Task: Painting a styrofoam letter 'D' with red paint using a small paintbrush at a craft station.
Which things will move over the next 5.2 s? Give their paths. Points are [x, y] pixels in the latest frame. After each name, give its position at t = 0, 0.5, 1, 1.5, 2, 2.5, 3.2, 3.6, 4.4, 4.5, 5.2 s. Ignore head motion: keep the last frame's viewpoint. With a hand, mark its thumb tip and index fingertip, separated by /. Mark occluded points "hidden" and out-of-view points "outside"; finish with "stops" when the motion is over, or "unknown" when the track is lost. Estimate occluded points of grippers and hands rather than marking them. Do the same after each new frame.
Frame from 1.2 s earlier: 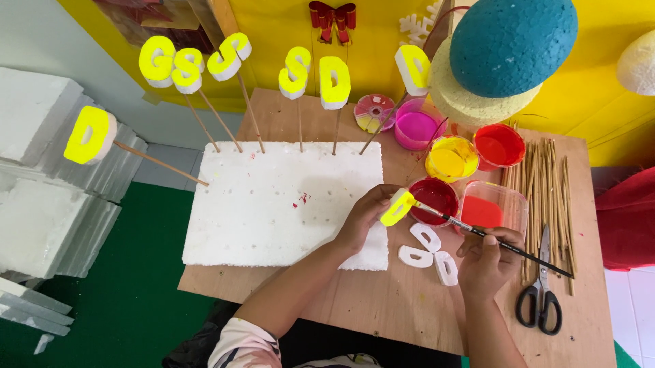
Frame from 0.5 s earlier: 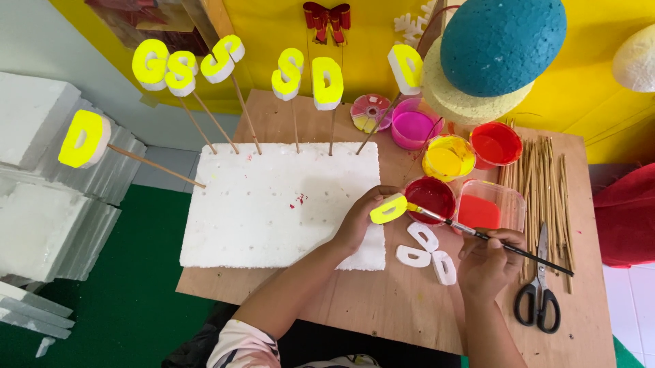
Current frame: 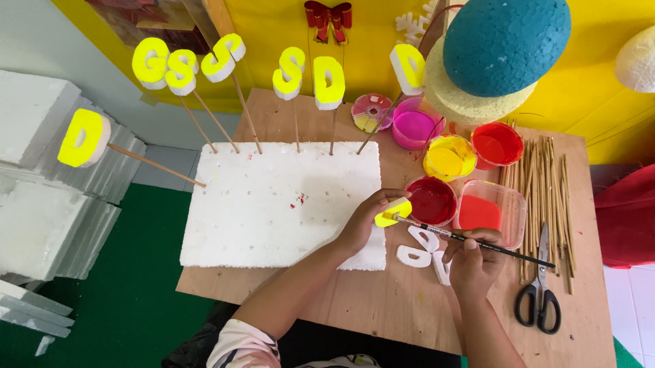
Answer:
black-handled paintbrush: [471, 241] [479, 239] [489, 239] [490, 239] [494, 241] [494, 242] [486, 242] [491, 244] [477, 246] [475, 245] [485, 244]
right hand: [469, 239]/[468, 239] [477, 236]/[477, 235] [488, 236]/[487, 235] [494, 239]/[492, 238] [493, 241]/[494, 240] [494, 242]/[494, 240] [488, 241]/[487, 239] [490, 243]/[490, 241] [475, 243]/[473, 241] [472, 243]/[469, 241] [483, 241]/[483, 241]

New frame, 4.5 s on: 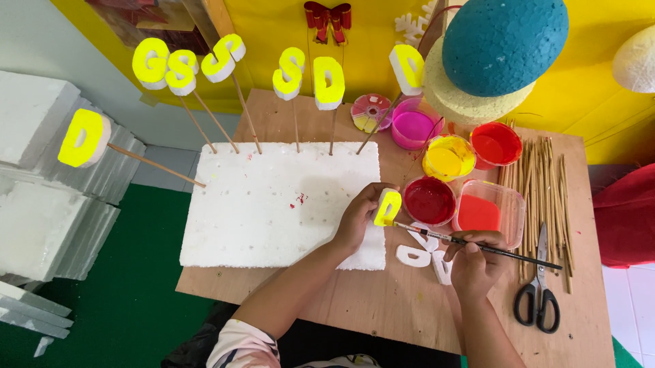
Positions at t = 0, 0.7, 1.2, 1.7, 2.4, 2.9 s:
black-handled paintbrush: [474, 244] [484, 243] [472, 244] [487, 244] stops
right hand: [471, 242]/[468, 240] [482, 240]/[482, 240] [467, 240]/[466, 239] [485, 242]/[485, 239] [488, 240]/[489, 240] [494, 240]/[495, 240]

